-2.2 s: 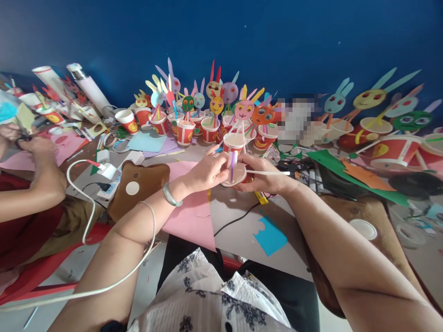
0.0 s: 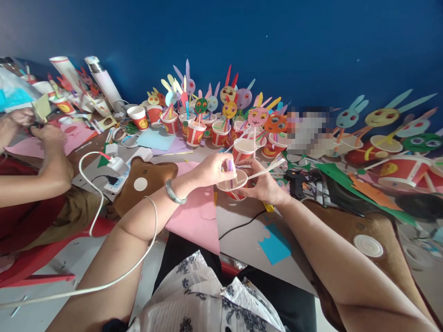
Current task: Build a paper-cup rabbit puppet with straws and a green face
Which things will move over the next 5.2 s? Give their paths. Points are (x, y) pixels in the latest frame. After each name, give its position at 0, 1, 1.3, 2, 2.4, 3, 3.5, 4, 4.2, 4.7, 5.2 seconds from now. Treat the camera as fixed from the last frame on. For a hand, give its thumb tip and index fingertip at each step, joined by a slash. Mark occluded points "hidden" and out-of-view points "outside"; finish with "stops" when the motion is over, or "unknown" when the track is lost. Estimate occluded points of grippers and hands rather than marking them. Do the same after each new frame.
left hand: (236, 174)/(230, 173) (241, 154)/(233, 160) (235, 147)/(231, 156) (244, 164)/(248, 157) (244, 160)/(254, 156) (235, 150)/(248, 165) (239, 153)/(239, 166) (241, 165)/(234, 164) (239, 166)/(236, 167) (242, 172)/(235, 169) (241, 168)/(238, 165)
right hand: (232, 193)/(237, 167) (248, 170)/(259, 160) (247, 172)/(261, 160) (242, 181)/(256, 157) (253, 174)/(247, 154) (261, 160)/(258, 156) (258, 162)/(260, 159) (256, 162)/(255, 162) (252, 165)/(251, 166) (249, 170)/(245, 167) (250, 169)/(244, 169)

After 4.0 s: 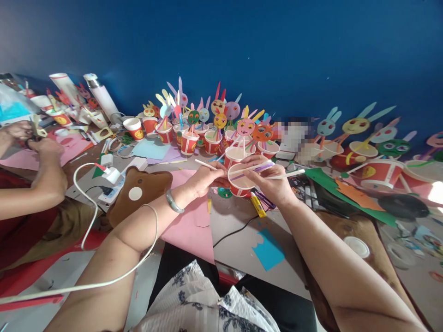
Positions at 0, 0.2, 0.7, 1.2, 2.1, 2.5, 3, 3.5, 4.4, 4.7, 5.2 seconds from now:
left hand: (231, 172)/(225, 172) (229, 174)/(226, 174) (233, 179)/(226, 176) (231, 175)/(228, 172) (230, 173)/(227, 177) (242, 195)/(245, 165) (244, 199)/(248, 182) (246, 198)/(250, 179) (244, 197)/(252, 173) (246, 200)/(251, 178) (253, 201)/(251, 179)
right hand: (244, 170)/(244, 169) (240, 173)/(240, 173) (238, 177)/(235, 174) (239, 176)/(234, 176) (242, 176)/(239, 173) (244, 170)/(241, 171) (242, 178)/(243, 180) (243, 179)/(243, 180) (254, 169)/(253, 164) (247, 175)/(250, 175) (246, 180)/(248, 183)

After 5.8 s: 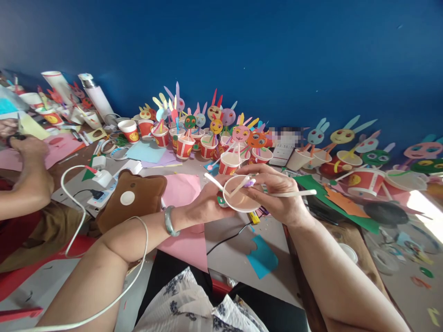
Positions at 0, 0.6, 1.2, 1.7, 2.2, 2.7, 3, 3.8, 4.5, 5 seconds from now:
left hand: (245, 210)/(249, 184) (238, 205)/(238, 179) (239, 205)/(237, 179) unknown
right hand: (242, 187)/(242, 188) (241, 184)/(243, 185) (241, 183)/(243, 184) (245, 187)/(247, 189) (244, 187)/(249, 194) (241, 185)/(245, 189) (239, 182)/(240, 183) (247, 181)/(241, 161) (260, 166)/(257, 169) (256, 176)/(251, 176)

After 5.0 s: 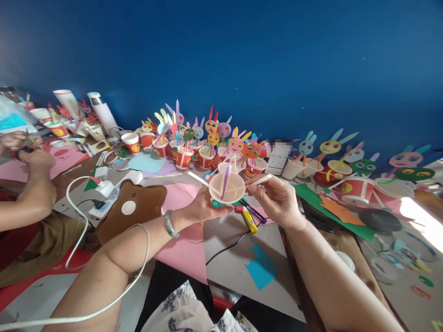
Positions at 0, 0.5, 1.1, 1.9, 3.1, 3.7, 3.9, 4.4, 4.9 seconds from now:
left hand: (234, 208)/(231, 192) (203, 168)/(197, 153) (219, 190)/(218, 194) (219, 192)/(219, 197) (222, 188)/(222, 190) (227, 197)/(224, 199) (226, 198)/(224, 199) (225, 197)/(225, 200) (228, 200)/(224, 172)
right hand: (250, 186)/(245, 186) (242, 181)/(240, 182) (230, 191)/(228, 191) (235, 180)/(237, 185) (234, 181)/(232, 187) (227, 187)/(230, 196) (226, 188)/(227, 195) (227, 198)/(225, 197) (223, 221)/(218, 204)

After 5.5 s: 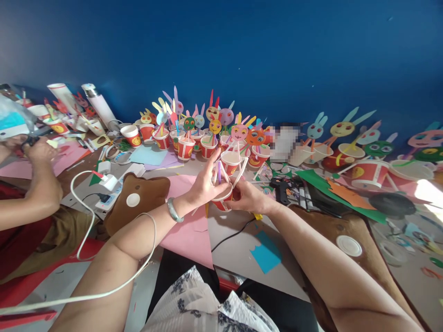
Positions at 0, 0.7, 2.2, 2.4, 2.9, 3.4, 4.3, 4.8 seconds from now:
left hand: (230, 181)/(221, 149) (227, 180)/(225, 181) (230, 186)/(229, 185) (228, 187)/(227, 185) (225, 186)/(222, 187) (225, 177)/(222, 180) (225, 185)/(226, 185) (224, 188)/(226, 191)
right hand: (223, 203)/(219, 190) (224, 201)/(217, 180) (219, 207)/(218, 168) (218, 209)/(217, 168) (218, 210)/(215, 168) (219, 204)/(221, 164) stops

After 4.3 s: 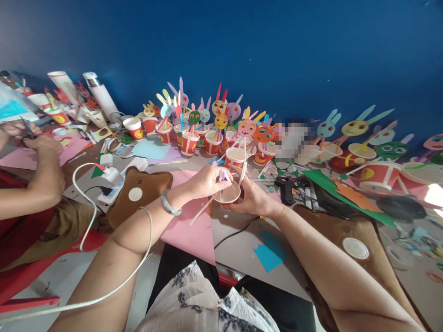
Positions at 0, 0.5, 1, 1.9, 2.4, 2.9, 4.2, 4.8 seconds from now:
left hand: (230, 182)/(231, 182) (229, 186)/(231, 189) (232, 183)/(232, 182) (234, 175)/(233, 176) (232, 177)/(235, 179) (234, 179)/(235, 185) (230, 168)/(234, 159) (231, 173)/(228, 174)
right hand: (224, 206)/(226, 162) (222, 205)/(227, 162) (225, 199)/(229, 161) (230, 192)/(245, 159) (230, 191)/(244, 160) (229, 191)/(240, 162) (224, 193)/(227, 169) (224, 196)/(224, 174)

